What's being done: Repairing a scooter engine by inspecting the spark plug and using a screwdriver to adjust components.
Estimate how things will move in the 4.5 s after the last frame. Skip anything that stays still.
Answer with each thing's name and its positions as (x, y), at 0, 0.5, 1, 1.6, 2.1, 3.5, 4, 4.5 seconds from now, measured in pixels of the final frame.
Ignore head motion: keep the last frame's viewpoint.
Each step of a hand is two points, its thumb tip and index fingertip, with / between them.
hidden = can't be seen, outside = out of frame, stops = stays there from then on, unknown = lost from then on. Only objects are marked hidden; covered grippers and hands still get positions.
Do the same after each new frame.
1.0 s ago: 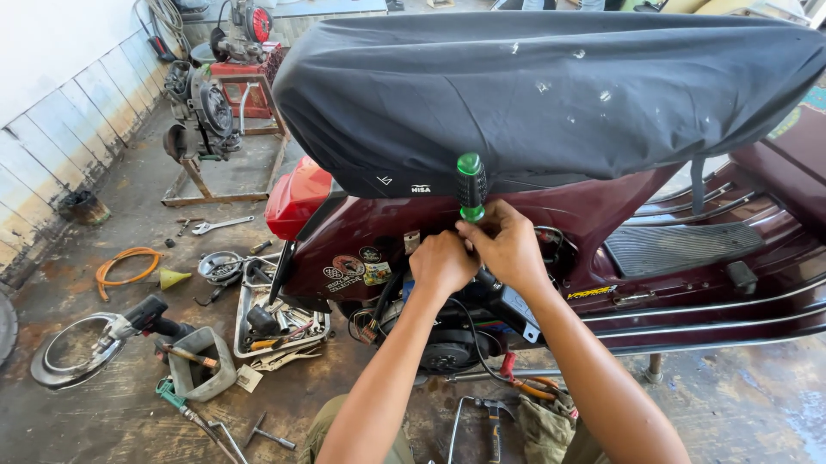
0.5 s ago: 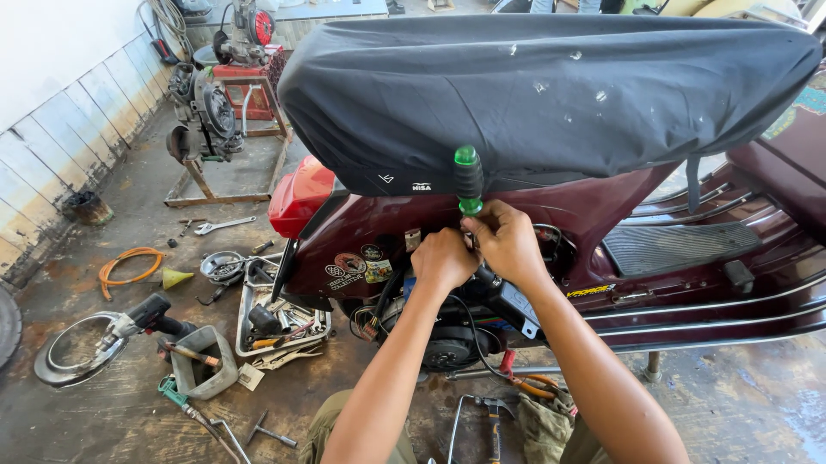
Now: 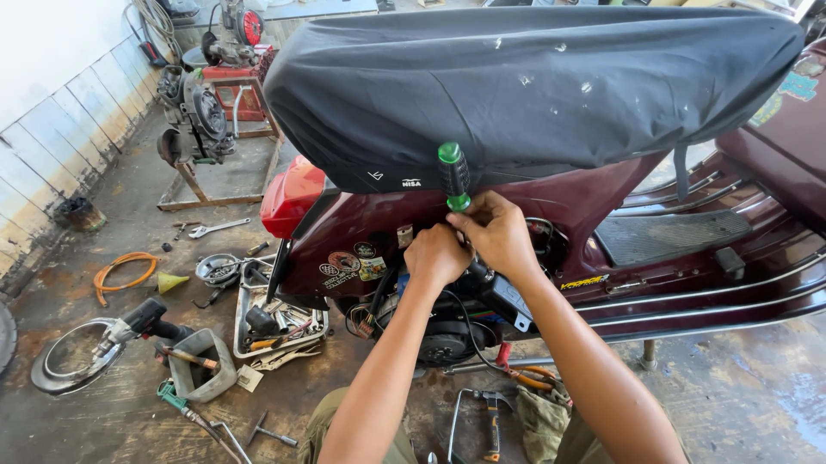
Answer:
green and black screwdriver: (456, 186) (458, 183) (456, 181) (463, 181) (459, 184) (569, 184) (562, 242) (633, 279)
left hand: (462, 244)/(451, 253) (457, 242)/(451, 252) (457, 242)/(448, 251) (456, 243)/(451, 252) (458, 242)/(451, 249) (458, 244)/(467, 233) (480, 265)/(477, 245) (584, 295)/(584, 283)
right hand: (453, 221)/(463, 217) (455, 213)/(453, 219) (449, 216)/(460, 210) (455, 214)/(456, 216) (452, 219)/(463, 211) (536, 206)/(528, 201) (525, 257)/(515, 239) (601, 289)/(606, 282)

